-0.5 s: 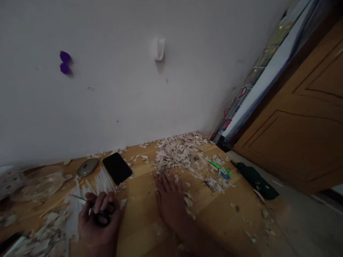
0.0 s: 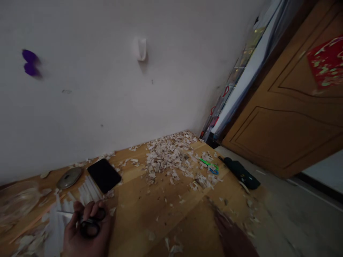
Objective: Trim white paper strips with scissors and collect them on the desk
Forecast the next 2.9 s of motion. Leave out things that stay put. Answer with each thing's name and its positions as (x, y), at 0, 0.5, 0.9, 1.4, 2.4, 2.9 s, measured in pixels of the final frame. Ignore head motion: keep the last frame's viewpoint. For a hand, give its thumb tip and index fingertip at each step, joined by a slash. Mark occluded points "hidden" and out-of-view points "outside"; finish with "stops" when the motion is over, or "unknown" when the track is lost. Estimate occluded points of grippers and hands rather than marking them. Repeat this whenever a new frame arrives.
black-handled scissors: (92, 222) (102, 217) (110, 214) (108, 211) (103, 212) (101, 213)
pile of white paper scraps: (169, 156) (169, 156) (170, 154) (170, 160) (181, 148) (181, 148)

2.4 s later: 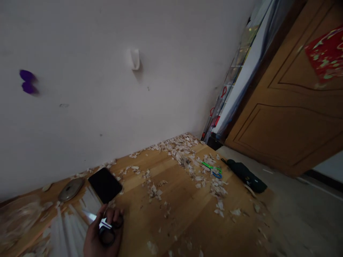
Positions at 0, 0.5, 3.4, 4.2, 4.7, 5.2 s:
black-handled scissors: (103, 226) (101, 228) (100, 224) (103, 233) (102, 234) (105, 232)
pile of white paper scraps: (181, 153) (181, 153) (161, 194) (173, 183) stops
left hand: (104, 212)/(104, 210) (109, 215)/(104, 211) (104, 209)/(105, 211) (102, 219)/(106, 214) (100, 219)/(106, 212) (105, 217)/(109, 210)

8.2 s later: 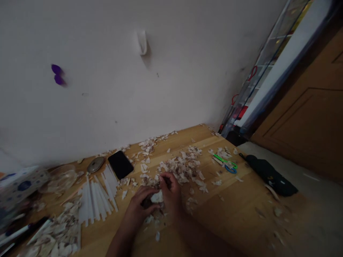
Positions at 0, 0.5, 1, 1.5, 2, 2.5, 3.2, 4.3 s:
black-handled scissors: (146, 202) (133, 194) (138, 193) (139, 194) (136, 195) (140, 192) (138, 207) (149, 193)
large white paper piece: (157, 197) (148, 185) (152, 185) (151, 189) (148, 192) (151, 188) (114, 191) (124, 186)
left hand: (160, 204)/(160, 193) (145, 189)/(144, 184) (150, 191)/(149, 184) (148, 191)/(149, 183) (146, 189)/(148, 186) (149, 190)/(148, 185) (121, 189)/(116, 190) (128, 181)/(126, 181)
right hand: (161, 178)/(160, 177) (151, 190)/(153, 180) (152, 191)/(153, 178) (155, 197)/(151, 180) (148, 199)/(148, 181) (157, 189)/(154, 179) (140, 214)/(141, 206) (151, 201)/(153, 192)

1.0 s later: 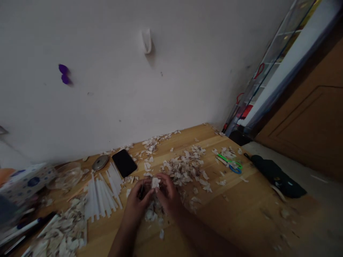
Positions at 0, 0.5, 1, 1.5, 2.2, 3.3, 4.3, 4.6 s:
black-handled scissors: (141, 191) (143, 192) (140, 193) (144, 190) (142, 205) (153, 191) (154, 195) (154, 194)
large white paper piece: (155, 183) (155, 187) (152, 190) (155, 187) (119, 189) (128, 184) (137, 185) (137, 185)
left hand: (154, 189)/(152, 182) (152, 189)/(153, 181) (149, 187)/(152, 185) (153, 189)/(152, 183) (125, 187)/(120, 188) (132, 179)/(130, 179) (138, 182)/(134, 182) (138, 183)/(134, 183)
right hand: (156, 189)/(156, 176) (159, 195)/(154, 178) (152, 197)/(152, 180) (161, 188)/(157, 178) (144, 212)/(145, 204) (154, 199)/(156, 191) (156, 199)/(156, 193) (156, 199)/(157, 195)

